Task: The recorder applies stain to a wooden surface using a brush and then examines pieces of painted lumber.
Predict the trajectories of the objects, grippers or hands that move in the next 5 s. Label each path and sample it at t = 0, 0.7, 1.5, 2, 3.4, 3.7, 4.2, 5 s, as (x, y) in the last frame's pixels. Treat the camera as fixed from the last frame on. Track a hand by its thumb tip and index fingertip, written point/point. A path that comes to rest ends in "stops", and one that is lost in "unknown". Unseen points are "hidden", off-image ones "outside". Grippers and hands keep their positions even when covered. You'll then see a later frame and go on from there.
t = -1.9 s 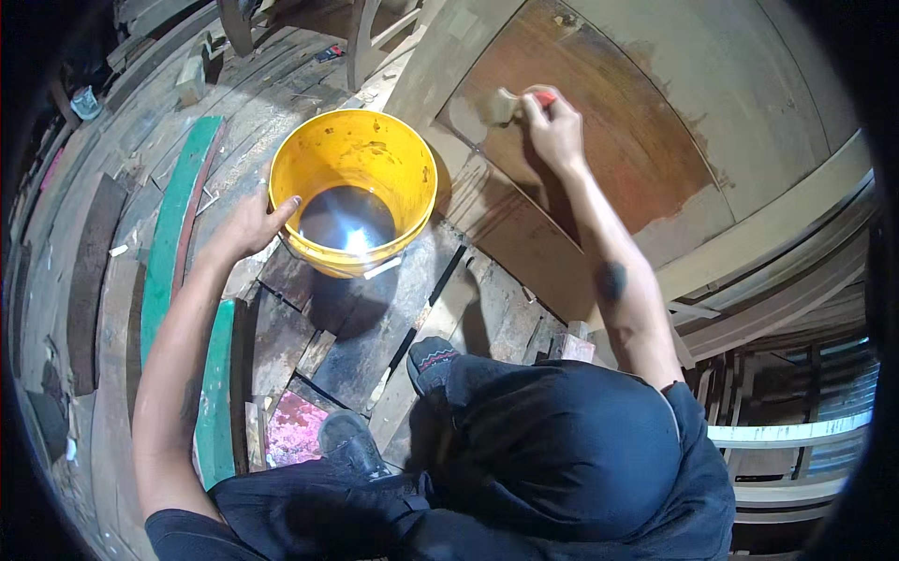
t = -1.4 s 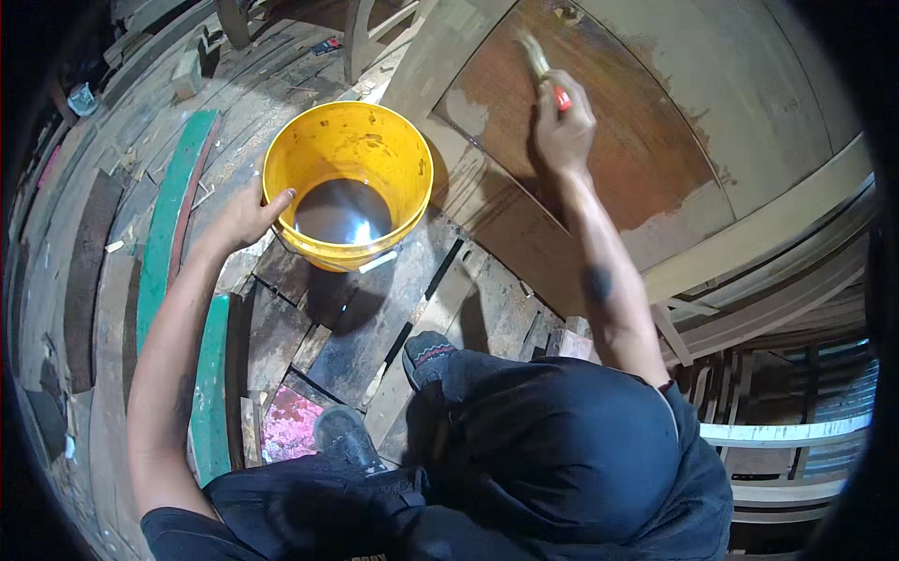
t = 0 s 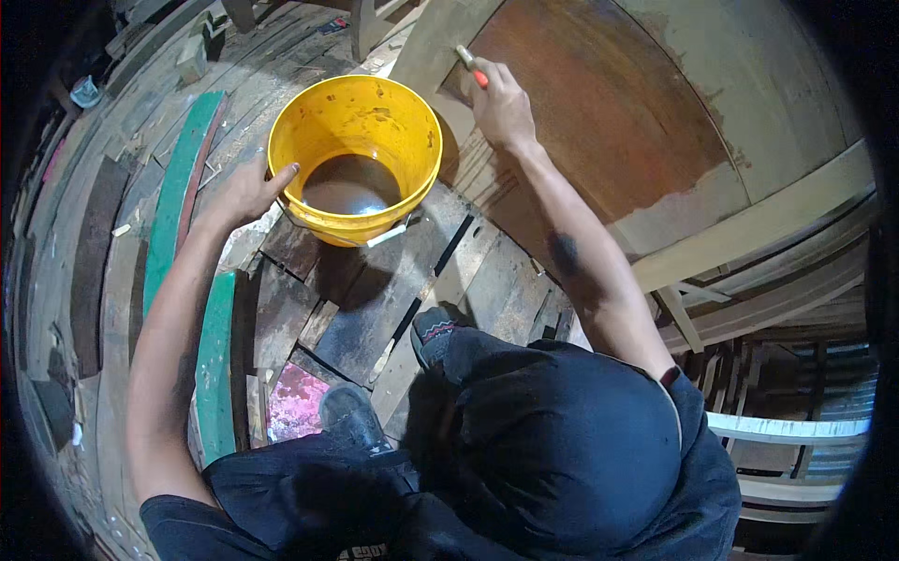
yellow plastic bucket: (354, 160) (354, 158) (353, 155) (351, 154) (349, 153) (349, 155) (345, 152) (505, 210)
paintbrush with orange-tipped handle: (471, 65) (592, 208) (629, 264) (753, 219) (750, 239) (675, 262) (765, 228) (667, 248)
left hand: (294, 166)/(268, 153) (292, 165)/(274, 159) (289, 164)/(274, 173) (286, 164)/(271, 174) (285, 164)/(274, 170) (281, 165)/(270, 175) (281, 160)/(277, 159) (476, 145)/(462, 100)
right hand: (474, 78)/(471, 55) (606, 224)/(605, 210) (627, 286)/(634, 268) (751, 227)/(758, 217) (736, 255)/(753, 249) (671, 278)/(676, 272) (765, 230)/(767, 225) (669, 264)/(671, 259)

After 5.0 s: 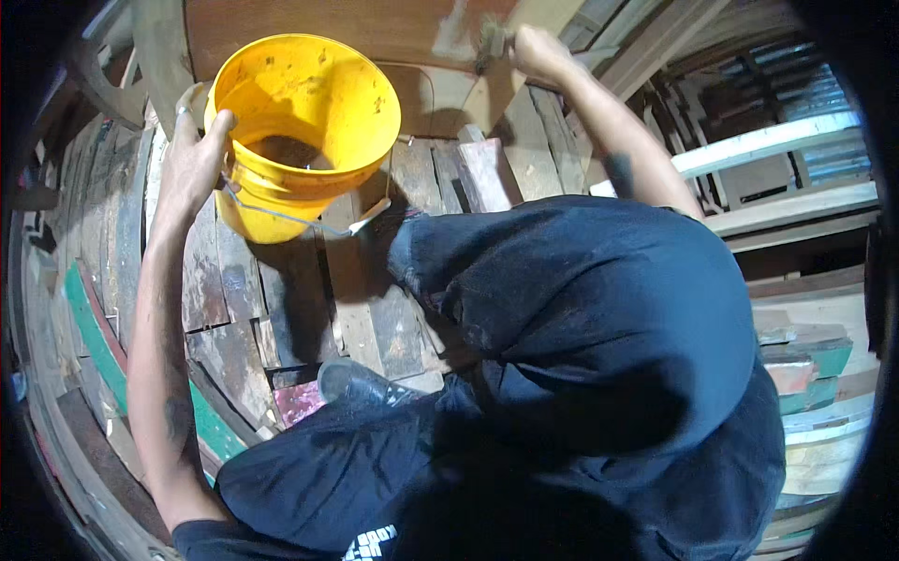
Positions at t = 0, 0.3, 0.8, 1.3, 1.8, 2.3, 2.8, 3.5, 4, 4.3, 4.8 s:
yellow plastic bucket: (302, 133) (307, 149) (317, 139) (307, 138) (294, 135) (292, 145) (294, 145) (291, 147) (284, 153) (295, 137) (283, 146)
paintbrush with orange-tipped handle: (497, 41) (500, 52) (505, 70) outside outside (502, 62) (512, 8) outside outside hidden hidden
left hand: (225, 115)/(198, 94) (236, 149)/(203, 116) (256, 143)/(221, 121) (241, 111)/(219, 96) (227, 101)/(209, 106) (214, 108)/(204, 119) (218, 119)/(210, 120) (214, 132)/(203, 126) (209, 146)/(200, 147) (221, 128)/(210, 136) (213, 134)/(205, 150)
right hand: (511, 51)/(511, 47) outside (521, 78)/(518, 73) (548, 28)/outside outside (532, 73)/(511, 54) (538, 44)/(517, 17) outside outside unknown

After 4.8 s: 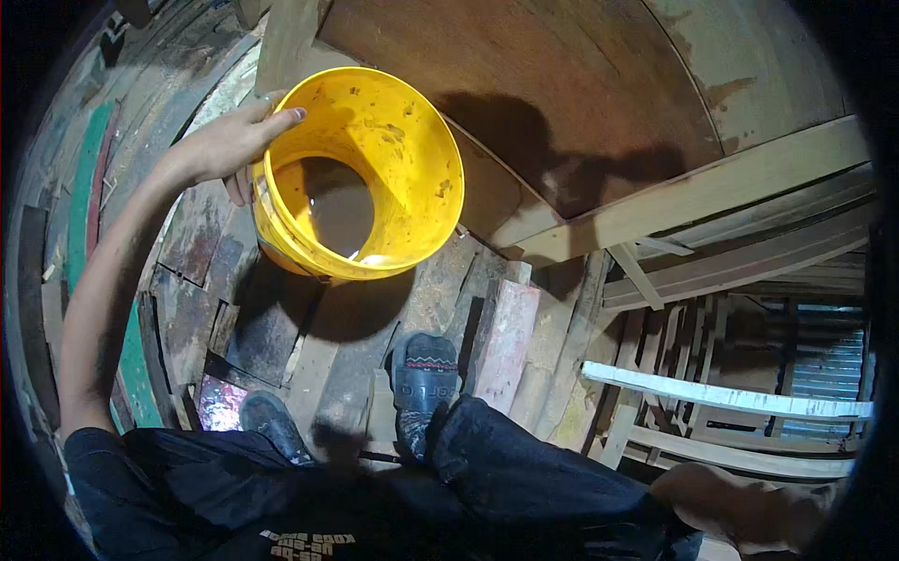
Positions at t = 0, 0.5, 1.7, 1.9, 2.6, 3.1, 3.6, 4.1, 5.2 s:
yellow plastic bucket: (358, 173) (355, 174) (400, 235) (401, 231) (380, 197) (366, 194) (365, 193) (360, 194) (353, 191)
paintbrush with orange-tipped handle: hidden hidden (393, 224) (416, 215) (576, 204) (575, 206) (553, 201) (598, 228) (579, 219)
left hand: (302, 110)/(286, 111) (292, 111)/(276, 113) (386, 197)/(364, 128) (387, 190)/(366, 133) (330, 135)/(321, 99) (303, 141)/(301, 113) (307, 140)/(301, 116) (300, 146)/(295, 113) (285, 146)/(285, 119)
right hand: (775, 526)/(771, 533) (756, 553)/outside (393, 230)/(398, 220) (425, 210)/(434, 204) (589, 231)/(590, 218) (578, 231)/(585, 222) (542, 235)/(558, 219) (582, 250)/(597, 240) (584, 250)/(582, 235)

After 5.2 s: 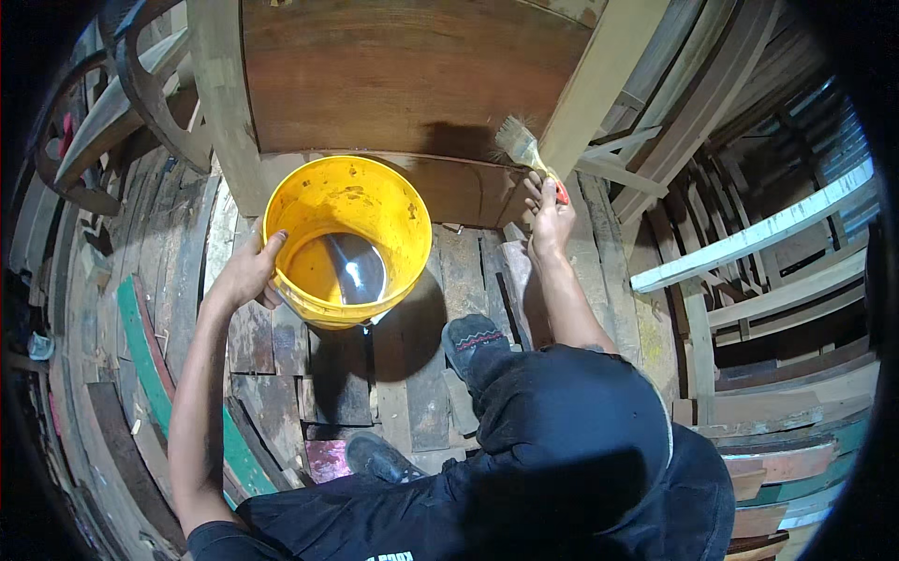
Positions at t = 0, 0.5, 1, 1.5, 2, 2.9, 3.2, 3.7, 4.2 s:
yellow plastic bucket: (347, 240) (361, 232) (356, 258) (346, 257) (356, 251) (317, 253) (313, 253) (315, 251) (306, 255)
paintbrush with orange-tipped handle: (532, 158) (525, 163) (426, 230) (389, 296) (371, 235) (610, 122) (642, 91) (590, 132) (577, 118)
left hand: (281, 234)/(273, 219) (304, 224)/(304, 230) (323, 217)/(314, 244) (306, 231)/(298, 228) (292, 231)/(281, 214) (256, 251)/(244, 245) (254, 252)/(240, 243) (259, 253)/(245, 251) (258, 255)/(247, 263)
right hand: (550, 179)/(546, 170) (560, 173)/(541, 165) (444, 224)/(437, 217) (401, 300)/(396, 286) (408, 240)/(400, 222) (628, 139)/(631, 134) (641, 116)/(648, 105) (599, 157)/(605, 141) (600, 135)/(605, 127)

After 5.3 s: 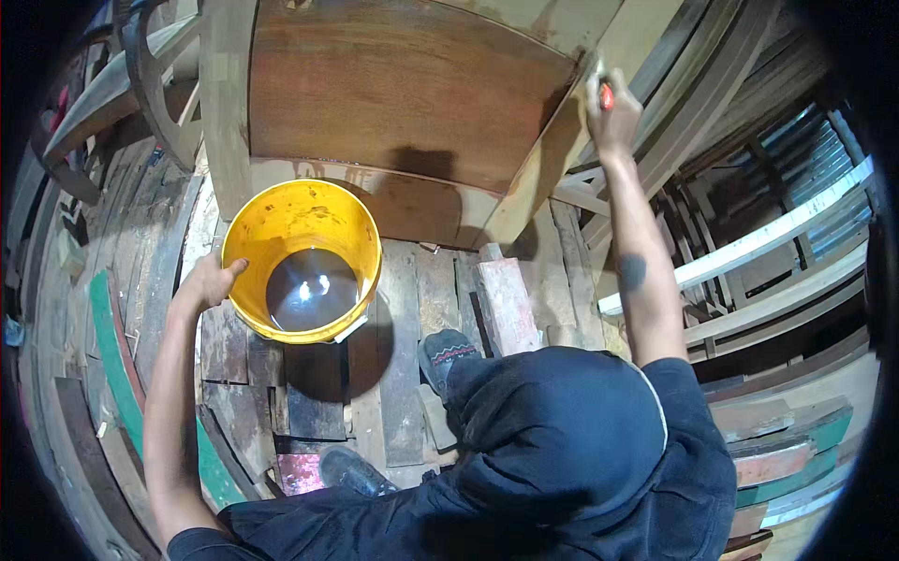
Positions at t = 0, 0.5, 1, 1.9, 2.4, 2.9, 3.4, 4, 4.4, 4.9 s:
paintbrush with orange-tipped handle: (601, 81) (580, 112) (516, 207) (529, 183) (521, 215) (519, 200) (476, 217) (490, 225) (475, 217) (413, 221)
right hand: (587, 83)/(593, 85) (571, 108)/(581, 111) (510, 207)/(517, 204) (524, 197)/(531, 196) (520, 211)/(528, 212) (511, 206)/(523, 210) (470, 224)/(480, 219) (479, 228)/(491, 226) (473, 223)/(484, 220) (417, 229)/(426, 221)

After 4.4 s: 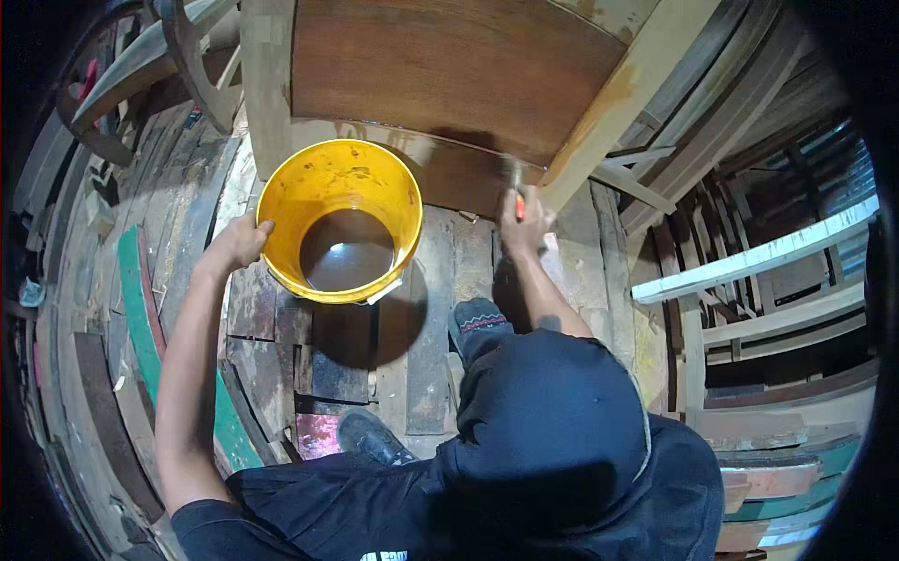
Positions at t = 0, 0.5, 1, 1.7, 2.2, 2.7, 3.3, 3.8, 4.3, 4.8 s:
yellow plastic bucket: (339, 222) (334, 219) (335, 219) (398, 229) (418, 254) (406, 223) (331, 229) (334, 227) (337, 225) (342, 223)
paintbrush with orange-tipped handle: (515, 187) (453, 186) (553, 199) (397, 224) (402, 247) (467, 186) (527, 157) (656, 106) (608, 175) (599, 183)
left hand: (273, 217)/(265, 225) (268, 213)/(262, 221) (269, 215)/(259, 226) (344, 189)/(337, 158) (400, 213)/(396, 169) (345, 185)/(339, 158) (268, 203)/(257, 194) (272, 196)/(261, 179) (277, 201)/(262, 185) (279, 200)/(269, 182)
right hand: (514, 193)/(524, 190) (456, 193)/(466, 187) (545, 197)/(552, 203) (396, 217)/(401, 210) (396, 256)/(398, 250) (485, 179)/(476, 174) (569, 161)/(558, 156) (661, 122)/(663, 113) (618, 167)/(615, 173) (604, 190)/(607, 193)

